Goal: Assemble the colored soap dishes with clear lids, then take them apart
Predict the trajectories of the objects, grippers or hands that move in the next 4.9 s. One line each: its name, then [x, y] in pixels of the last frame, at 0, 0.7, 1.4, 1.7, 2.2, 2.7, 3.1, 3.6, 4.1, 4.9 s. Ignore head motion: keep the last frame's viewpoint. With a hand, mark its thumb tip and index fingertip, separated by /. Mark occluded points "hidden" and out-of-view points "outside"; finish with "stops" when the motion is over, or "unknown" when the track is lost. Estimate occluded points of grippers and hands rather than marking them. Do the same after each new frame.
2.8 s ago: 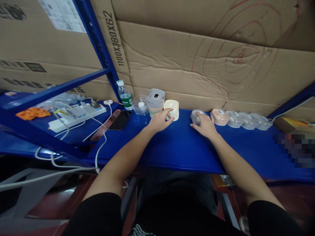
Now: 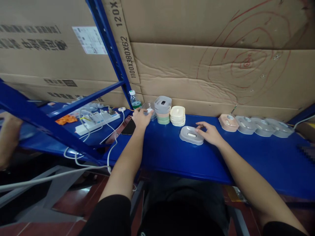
gray soap dish shell: [191, 135] [191, 133] [191, 123] [197, 127] [159, 96] [164, 102] stops
cream soap dish tray: hidden hidden [192, 138] [192, 138] [192, 138] [192, 135] [189, 132] [194, 126] [178, 114] [178, 111]
left hand: [152, 111]/[147, 112] [188, 141]/[189, 126] [183, 127]/[182, 123] [189, 139]/[189, 126] [160, 106]/[152, 99] [164, 107]/[155, 98] [182, 127]/[180, 121] [184, 126]/[182, 125] [176, 114]/[170, 116] [179, 120]/[178, 120]
right hand: [196, 130]/[195, 125] [192, 138]/[190, 127] [199, 128]/[199, 118] [208, 118]/[206, 119] [194, 130]/[193, 123] [193, 148]/[190, 131] [196, 137]/[195, 133] [201, 125]/[201, 120] [186, 139]/[183, 127] [211, 124]/[215, 115]

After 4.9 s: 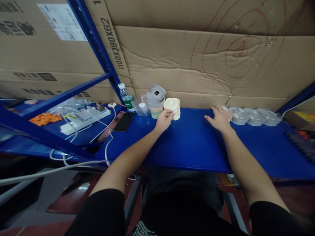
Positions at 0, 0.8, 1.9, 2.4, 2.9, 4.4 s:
clear soap dish lid: [225, 111] [192, 120] [175, 100] [139, 94] [142, 104] [140, 103]
pink soap dish shell: [226, 115] [192, 123] [186, 128] [186, 128] [186, 128] [183, 124]
left hand: [174, 113]/[172, 113] [178, 123]/[178, 117] [170, 116]/[163, 111] [141, 102]/[134, 101] [140, 103]/[136, 103] [180, 131]/[179, 114]
right hand: [205, 116]/[209, 107] [193, 128]/[194, 115] [207, 111]/[201, 105] [193, 119]/[196, 108] [190, 125]/[189, 114] [188, 127]/[185, 120]

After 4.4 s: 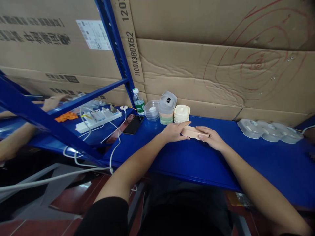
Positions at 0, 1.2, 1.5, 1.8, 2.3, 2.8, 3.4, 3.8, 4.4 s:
pink soap dish shell: [193, 133] [200, 128] [195, 113] [171, 96] stops
cream soap dish tray: hidden [195, 142] [195, 142] [195, 142] [193, 140] [197, 129] [197, 130] [204, 127] [189, 109]
left hand: [189, 139]/[189, 122] [193, 140]/[192, 124] [188, 128]/[182, 119] [171, 108]/[163, 102] [173, 106]/[164, 93] [183, 124]/[181, 115] [186, 124]/[187, 123] [189, 132]/[191, 126] [188, 117]/[186, 115]
right hand: [197, 136]/[194, 128] [212, 121]/[209, 124] [213, 122]/[207, 119] [197, 133]/[197, 125] [195, 151]/[191, 133] [198, 141]/[197, 130] [209, 127]/[206, 125] [213, 121]/[211, 121] [231, 115]/[216, 114]

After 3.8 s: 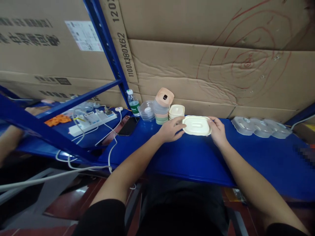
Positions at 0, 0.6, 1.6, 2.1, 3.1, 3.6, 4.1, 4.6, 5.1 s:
cream soap dish tray: [197, 125] [182, 108] [177, 108] stops
clear soap dish lid: [244, 123] [244, 123] [218, 126] [202, 125] [146, 105] [149, 108] stops
gray soap dish shell: [244, 127] [244, 127] [219, 131] [200, 135] [200, 133] [199, 131] [196, 133] [196, 126] [203, 125]
left hand: [183, 131]/[185, 125] [182, 116]/[180, 115] [188, 133]/[188, 130] [189, 134]/[190, 121] [144, 105]/[138, 104] [154, 108]/[151, 103] [193, 141]/[190, 124] [187, 129]/[185, 122] [193, 140]/[193, 127]
right hand: [206, 120]/[204, 119] [223, 113]/[209, 113] [211, 131]/[214, 121] [201, 132]/[199, 123] [200, 131]/[199, 124] [198, 138]/[196, 125] [198, 140]/[193, 127] [205, 131]/[201, 118] [214, 116]/[209, 119]

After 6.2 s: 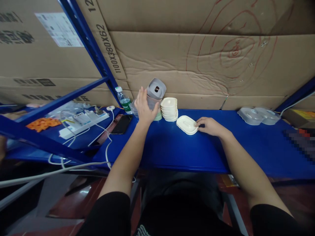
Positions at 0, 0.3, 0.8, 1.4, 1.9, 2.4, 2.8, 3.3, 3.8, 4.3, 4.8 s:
cream soap dish tray: [187, 125] [188, 125] [187, 111] [169, 103] stops
clear soap dish lid: [250, 114] [250, 114] [250, 114] [250, 114] [247, 113] [235, 115] [203, 120] [195, 123] [177, 106] [132, 98] [138, 103]
gray soap dish shell: [250, 118] [250, 118] [250, 118] [250, 118] [245, 117] [233, 120] [204, 124] [185, 134] stops
left hand: [160, 103]/[147, 88] [167, 111]/[162, 100] [186, 127]/[187, 119] [168, 110]/[167, 104] [175, 115]/[175, 111] [178, 119]/[179, 117] [180, 123]/[180, 118] [187, 128]/[189, 115] [160, 106]/[162, 101] [123, 104]/[121, 100] [126, 101]/[128, 101]
right hand: [197, 130]/[194, 129] [197, 132]/[194, 129] [190, 124]/[188, 122] [191, 122]/[189, 116] [252, 110]/[264, 106] [229, 114]/[240, 110] [204, 126]/[203, 115] [201, 121]/[193, 118] [206, 120]/[192, 111] [195, 122]/[190, 113] [190, 129]/[189, 113]

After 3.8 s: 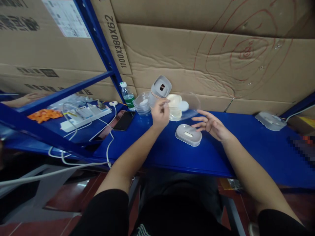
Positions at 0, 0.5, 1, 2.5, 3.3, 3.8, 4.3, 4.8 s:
clear soap dish lid: [184, 106] [136, 94] [142, 100] stops
gray soap dish shell: [188, 134] [188, 134] [188, 134] [193, 126] [201, 122] [191, 106] [174, 117] [162, 131]
cream soap dish tray: hidden hidden hidden hidden [190, 136] [190, 136] [189, 134] [197, 128]
left hand: [165, 104]/[167, 100] [126, 99]/[125, 96] [130, 97]/[132, 98] [191, 135]/[191, 116] [189, 130]/[193, 120] [185, 122]/[180, 110] [171, 116]/[163, 116] [169, 124]/[156, 126]
right hand: [213, 122]/[197, 112] [201, 123]/[195, 114] [195, 130]/[194, 113] [195, 132]/[192, 116] [221, 108]/[203, 112] [214, 109]/[206, 110] [191, 140]/[188, 128] [196, 132]/[196, 123]

